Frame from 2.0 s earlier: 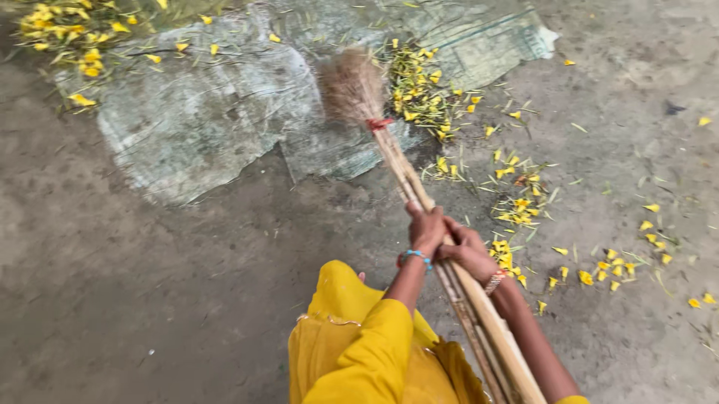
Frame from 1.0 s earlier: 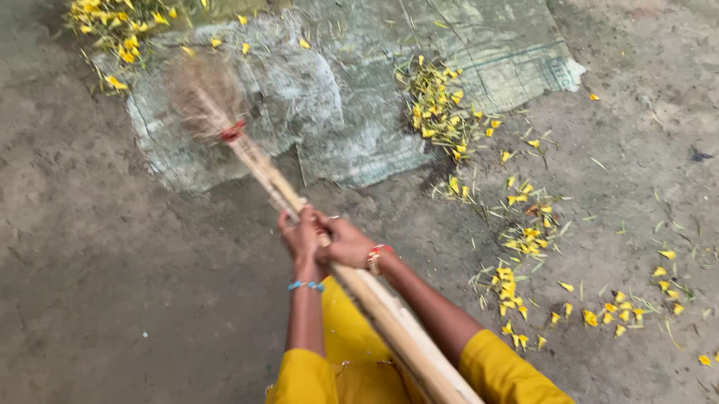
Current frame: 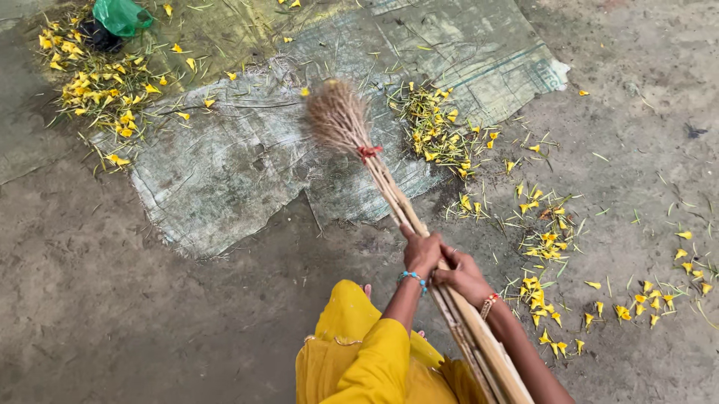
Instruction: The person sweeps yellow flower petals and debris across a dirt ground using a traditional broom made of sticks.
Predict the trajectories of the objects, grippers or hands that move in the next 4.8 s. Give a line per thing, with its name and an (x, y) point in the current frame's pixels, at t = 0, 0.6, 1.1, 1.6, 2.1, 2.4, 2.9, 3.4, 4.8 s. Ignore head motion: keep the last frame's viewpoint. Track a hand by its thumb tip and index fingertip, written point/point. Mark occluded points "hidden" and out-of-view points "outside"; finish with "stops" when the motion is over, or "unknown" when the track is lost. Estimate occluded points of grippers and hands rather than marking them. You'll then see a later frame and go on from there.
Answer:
stick broom with red ties: (418, 230) (338, 226) (427, 204) (381, 207) (358, 217) (360, 204) (449, 266) outside outside
left hand: (435, 236)/(395, 224) (355, 227)/(326, 224) (441, 212)/(408, 204) (393, 212)/(364, 204) (370, 220)/(348, 213) (368, 207)/(349, 198) (454, 270)/(436, 246) outside outside
right hand: (434, 276)/(433, 242) (359, 266)/(352, 239) (437, 249)/(436, 221) (386, 251)/(389, 220) (362, 265)/(372, 233) (359, 260)/(372, 224) (427, 326)/(459, 291) outside outside

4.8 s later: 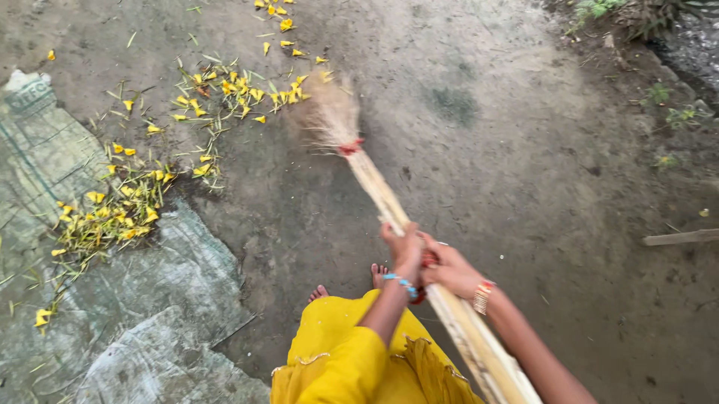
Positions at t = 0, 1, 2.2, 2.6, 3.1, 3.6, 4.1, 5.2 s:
stick broom with red ties: (400, 222) (332, 223) (325, 212) (308, 188) (450, 163) (387, 180) (334, 172) (390, 164)
left hand: (414, 224)/(387, 222) (342, 220)/(322, 224) (342, 211)/(327, 211) (320, 184)/(301, 191) (464, 162)/(434, 160) (402, 176)/(382, 180) (346, 166)/(324, 174) (408, 161)/(388, 165)
right hand: (425, 280)/(413, 238) (362, 268)/(347, 234) (346, 246)/(344, 236) (331, 226)/(324, 201) (465, 201)/(455, 174) (409, 210)/(408, 202) (362, 204)/(355, 184) (418, 194)/(419, 186)

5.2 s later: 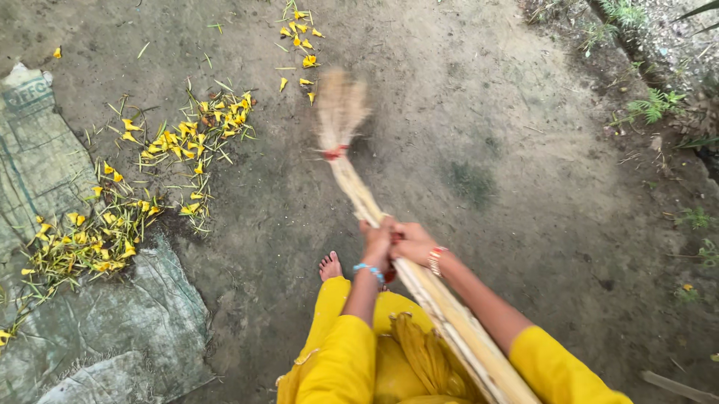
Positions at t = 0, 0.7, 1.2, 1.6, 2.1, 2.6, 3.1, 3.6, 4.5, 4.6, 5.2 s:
stick broom with red ties: (374, 218) (456, 192) (399, 198) (324, 177) (268, 203) (248, 269) (244, 350) (237, 275) (229, 261) (220, 288) outside
left hand: (392, 218)/(373, 216) (471, 198)/(434, 193) (417, 199)/(397, 198) (337, 171)/(314, 178) (273, 186)/(263, 213) (250, 258)/(249, 279) (239, 346)/(244, 349) (243, 259)/(240, 283) (226, 249)/(219, 280) (220, 276)/(216, 304) outside
right hand: (395, 254)/(398, 246) (471, 237)/(463, 217) (421, 233)/(419, 225) (351, 205)/(331, 184) (311, 212)/(278, 197) (298, 267)/(257, 254) (279, 340)/(257, 341) (274, 268)/(247, 264) (262, 252)/(228, 253) (256, 279)/(219, 280) outside

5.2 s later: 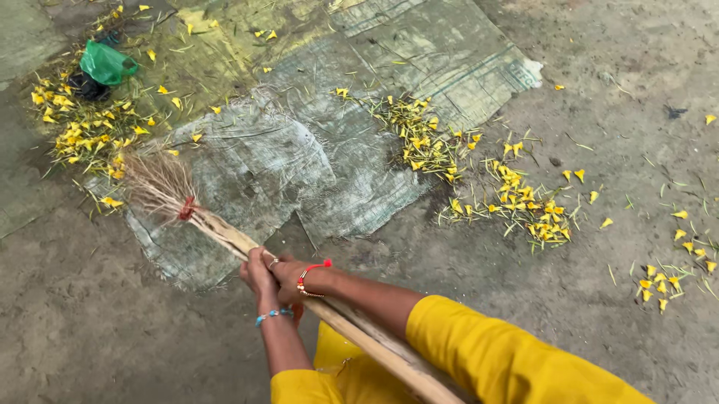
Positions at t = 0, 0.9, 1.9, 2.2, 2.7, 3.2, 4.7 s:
stick broom with red ties: (261, 256) (412, 230) (393, 223) (295, 246) (231, 305) (325, 220) (203, 243)
left hand: (259, 247)/(257, 248) (429, 237)/(387, 229) (409, 223)/(374, 212) (307, 237)/(287, 238) (242, 290)/(237, 293) (336, 217)/(311, 222) (216, 221)/(217, 229)
right hand: (278, 301)/(267, 262) (438, 287)/(434, 250) (417, 278)/(412, 233) (333, 297)/(327, 274) (267, 348)/(241, 300) (346, 271)/(333, 243) (220, 284)/(217, 263)

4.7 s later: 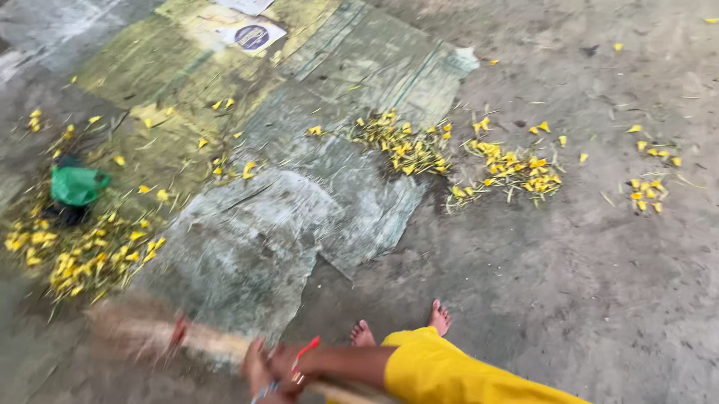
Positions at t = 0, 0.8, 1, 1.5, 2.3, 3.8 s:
stick broom with red ties: (256, 355) (383, 248) (374, 257) (345, 298) (393, 290) (312, 377)
left hand: (260, 327)/(263, 334) (398, 243)/(363, 244) (385, 249)/(354, 251) (351, 287)/(321, 294) (409, 283)/(375, 293) (313, 355)/(292, 364)
right hand: (287, 392)/(276, 370) (410, 291)/(402, 243) (410, 308)/(395, 254) (397, 347)/(368, 300) (443, 331)/(423, 308) outside/(332, 374)

